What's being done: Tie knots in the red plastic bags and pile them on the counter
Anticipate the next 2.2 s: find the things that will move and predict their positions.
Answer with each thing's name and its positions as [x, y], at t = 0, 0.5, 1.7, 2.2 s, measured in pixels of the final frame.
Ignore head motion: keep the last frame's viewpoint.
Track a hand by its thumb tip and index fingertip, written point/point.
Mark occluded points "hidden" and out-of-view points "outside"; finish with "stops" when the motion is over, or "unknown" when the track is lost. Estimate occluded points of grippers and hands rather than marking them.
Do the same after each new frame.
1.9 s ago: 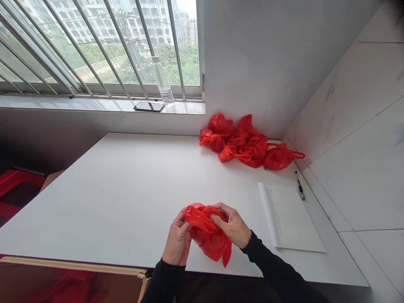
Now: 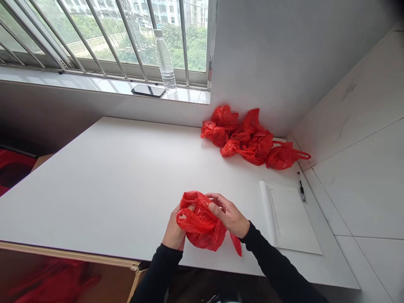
red plastic bag: [202, 221] [204, 222] [198, 212] [198, 207]
left hand: [198, 206]/[201, 199] [199, 210]/[200, 205] [197, 212]/[195, 203] [202, 216]/[201, 213]
right hand: [210, 207]/[204, 202] [208, 210]/[209, 214] [211, 212]/[207, 204] [210, 212]/[208, 201]

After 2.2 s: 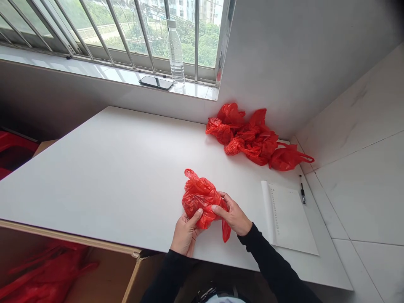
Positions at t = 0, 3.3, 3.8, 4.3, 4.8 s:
red plastic bag: [218, 130] [218, 130] [212, 128] [205, 151] [196, 196]
right hand: [213, 205]/[212, 195] [178, 239]/[175, 243] [216, 134]/[214, 131] [210, 153]/[207, 148] [222, 199]/[217, 195]

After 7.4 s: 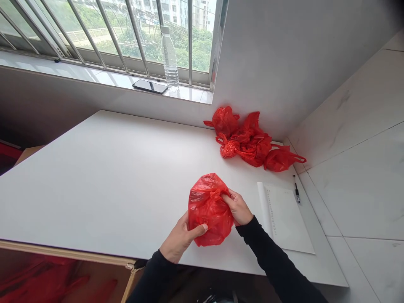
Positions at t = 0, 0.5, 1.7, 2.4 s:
left hand: [208, 222]/[208, 205] [204, 219]/[200, 205] [209, 216]/[209, 215] [212, 217]/[216, 218]
right hand: [219, 192]/[214, 191] [219, 198]/[211, 194] [215, 224]/[212, 201] [218, 208]/[215, 209]

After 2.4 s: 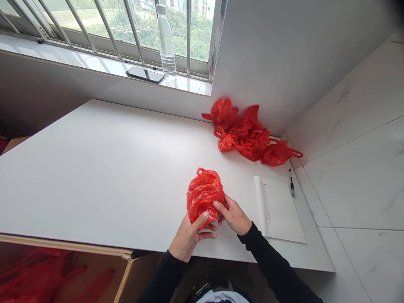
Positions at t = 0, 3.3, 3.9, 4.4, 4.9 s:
red plastic bag: [223, 113] [223, 113] [216, 109] [198, 129] [185, 206]
right hand: [215, 201]/[211, 201] [180, 241]/[176, 228] [219, 116]/[219, 112] [203, 143]/[202, 130] [214, 222]/[208, 222]

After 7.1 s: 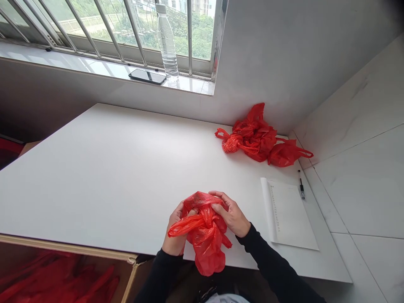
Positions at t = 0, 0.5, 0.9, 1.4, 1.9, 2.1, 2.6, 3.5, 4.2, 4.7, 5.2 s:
red plastic bag: [206, 231] [204, 229] [202, 233] [205, 235] [200, 231] [201, 226] [204, 219] [203, 222] [200, 207] [200, 206] [200, 212]
right hand: [213, 203]/[208, 198] [211, 203]/[209, 205] [209, 211]/[207, 209] [209, 206]/[206, 196] [208, 210]/[206, 202] [211, 205]/[210, 201] [214, 204]/[210, 196] [217, 199]/[213, 202] [214, 209]/[206, 204] [211, 212]/[207, 203] [213, 212]/[212, 201]

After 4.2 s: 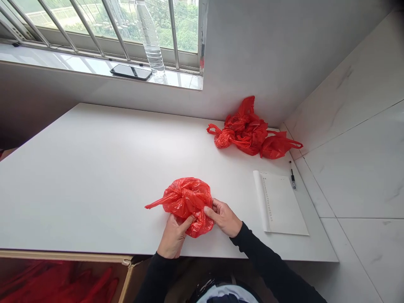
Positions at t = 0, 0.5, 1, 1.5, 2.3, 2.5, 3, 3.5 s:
red plastic bag: [189, 205] [190, 205] [191, 210] [193, 209] [186, 215] [183, 222] [195, 237] [184, 240]
left hand: [197, 213]/[191, 201] [195, 211]/[192, 202] [197, 218]/[197, 215] [171, 206]/[169, 207] [157, 205]/[166, 206] [148, 213]/[162, 210] [185, 240]/[186, 216] [156, 237]/[168, 233]
right hand: [206, 206]/[199, 202] [203, 209]/[199, 200] [205, 210]/[205, 199] [205, 194]/[204, 196] [216, 192]/[213, 195] [213, 199]/[211, 203] [200, 231]/[199, 217] [209, 218]/[205, 214]

